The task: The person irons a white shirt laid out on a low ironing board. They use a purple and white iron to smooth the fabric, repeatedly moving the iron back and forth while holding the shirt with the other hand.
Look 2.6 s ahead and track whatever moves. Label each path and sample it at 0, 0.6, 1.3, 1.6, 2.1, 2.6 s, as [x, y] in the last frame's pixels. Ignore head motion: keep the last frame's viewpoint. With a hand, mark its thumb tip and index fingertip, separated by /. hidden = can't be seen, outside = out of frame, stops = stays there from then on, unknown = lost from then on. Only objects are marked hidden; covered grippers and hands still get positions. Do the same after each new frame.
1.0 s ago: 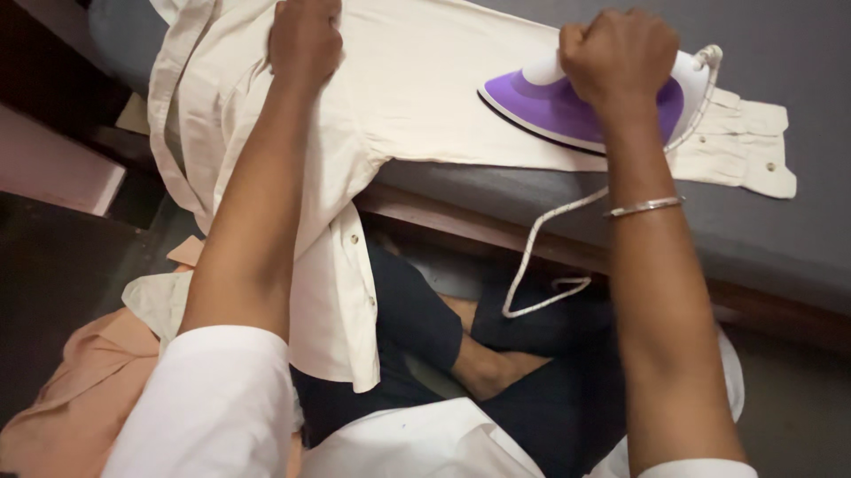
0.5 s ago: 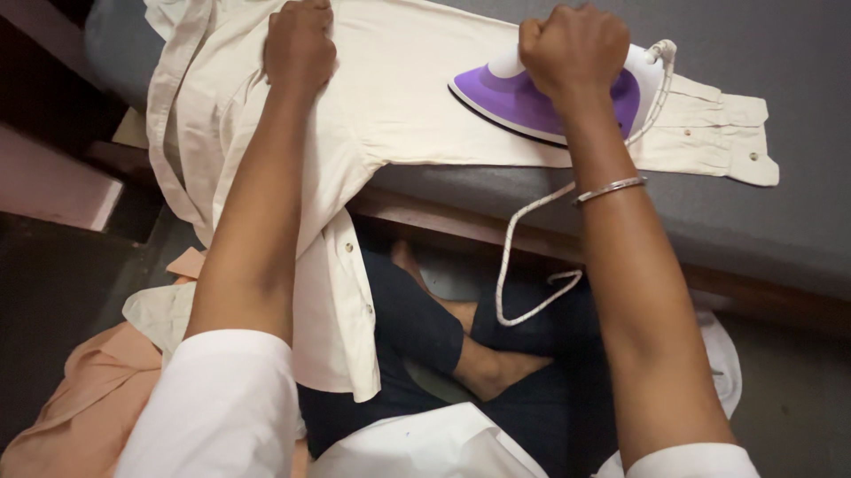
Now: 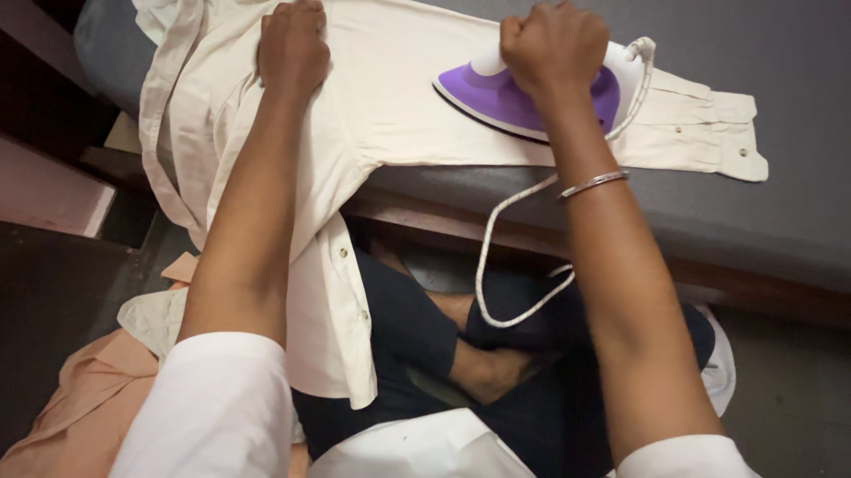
purple and white iron: [536, 90] [506, 86] [545, 83] [546, 83] [544, 82] [501, 79]
right hand: [521, 17]/[541, 29] [487, 7]/[505, 23] [533, 7]/[551, 18] [532, 6]/[554, 16] [533, 7]/[552, 21] [475, 4]/[499, 15]

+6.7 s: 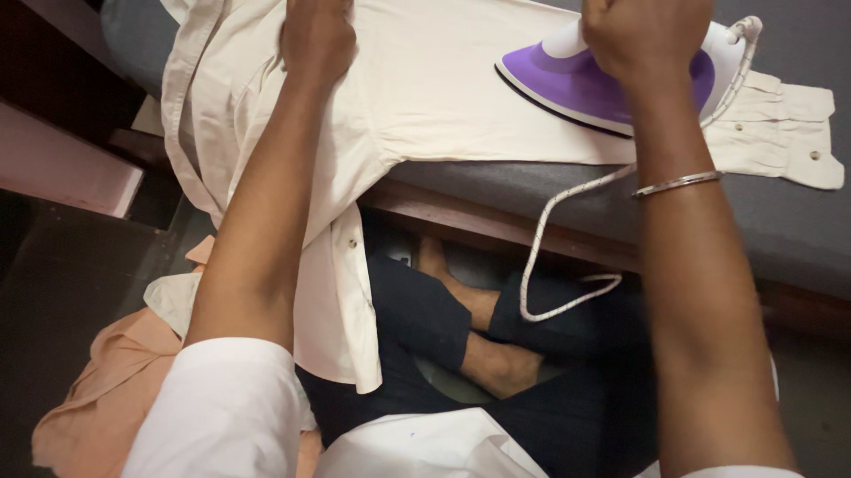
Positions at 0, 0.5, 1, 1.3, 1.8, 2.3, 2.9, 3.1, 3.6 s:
purple and white iron: [613, 81] [606, 80] [599, 78] [583, 81] [563, 73] [561, 75] [554, 73] [554, 77] [545, 71]

